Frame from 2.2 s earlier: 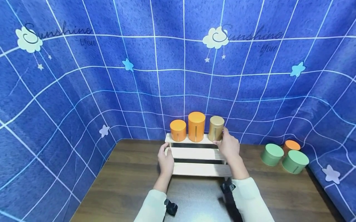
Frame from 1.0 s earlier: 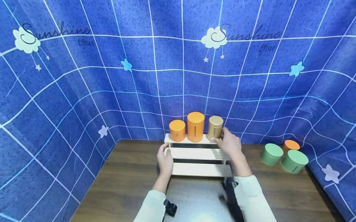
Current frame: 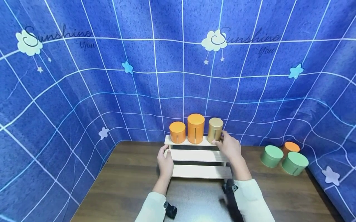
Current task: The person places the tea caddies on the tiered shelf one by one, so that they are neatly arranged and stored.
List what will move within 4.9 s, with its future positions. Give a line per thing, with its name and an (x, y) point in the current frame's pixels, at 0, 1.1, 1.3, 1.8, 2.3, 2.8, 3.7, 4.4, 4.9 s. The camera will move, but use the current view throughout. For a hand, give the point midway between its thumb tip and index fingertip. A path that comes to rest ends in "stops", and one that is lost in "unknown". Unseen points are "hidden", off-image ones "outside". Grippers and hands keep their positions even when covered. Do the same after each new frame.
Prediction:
green tea caddy: (272, 157) (272, 157) (272, 157) (272, 157) (272, 157) (272, 157) (269, 153) (265, 156) (259, 152)
right hand: (214, 136) (215, 138) (219, 137) (236, 137) (253, 138) (261, 145) (262, 152) (261, 152) (262, 145)

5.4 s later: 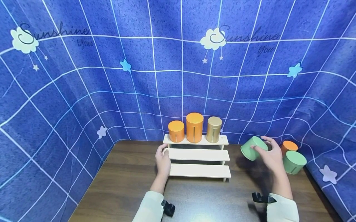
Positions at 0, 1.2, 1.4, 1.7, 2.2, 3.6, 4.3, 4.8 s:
green tea caddy: (254, 149) (249, 149) (246, 147) (240, 145) (231, 143) (203, 151) (192, 155) (188, 156)
right hand: (254, 141) (244, 137) (241, 137) (241, 139) (231, 138) (202, 149) (189, 155) (186, 157)

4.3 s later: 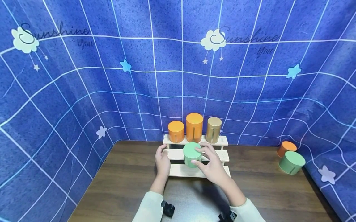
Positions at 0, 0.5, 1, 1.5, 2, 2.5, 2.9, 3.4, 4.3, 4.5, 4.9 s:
green tea caddy: (192, 155) (188, 156) (185, 156) (182, 154) (179, 153) (178, 150) stops
right hand: (189, 155) (186, 157) (183, 158) (181, 155) (177, 153) (175, 151) (174, 151) (174, 150) (185, 158) (191, 159) (209, 158)

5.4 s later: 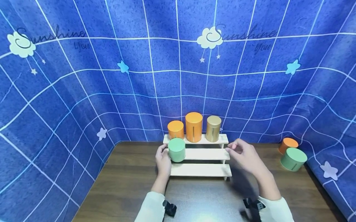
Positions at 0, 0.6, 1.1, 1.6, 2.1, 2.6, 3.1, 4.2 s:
green tea caddy: (293, 159) (293, 159) (293, 159) (293, 159) (291, 157) (290, 157) (288, 156) (276, 149)
right hand: (226, 150) (258, 141) (281, 144) (287, 147) (287, 152) (289, 153) (289, 151) (276, 143)

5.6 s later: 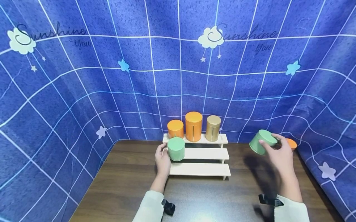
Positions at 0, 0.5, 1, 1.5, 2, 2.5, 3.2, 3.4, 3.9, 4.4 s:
green tea caddy: (262, 142) (254, 142) (239, 144) (228, 146) (219, 148) (208, 151) (200, 151) (197, 151) stops
right hand: (263, 138) (255, 138) (241, 140) (229, 144) (219, 147) (209, 151) (199, 154) (197, 156) (194, 155) (195, 151)

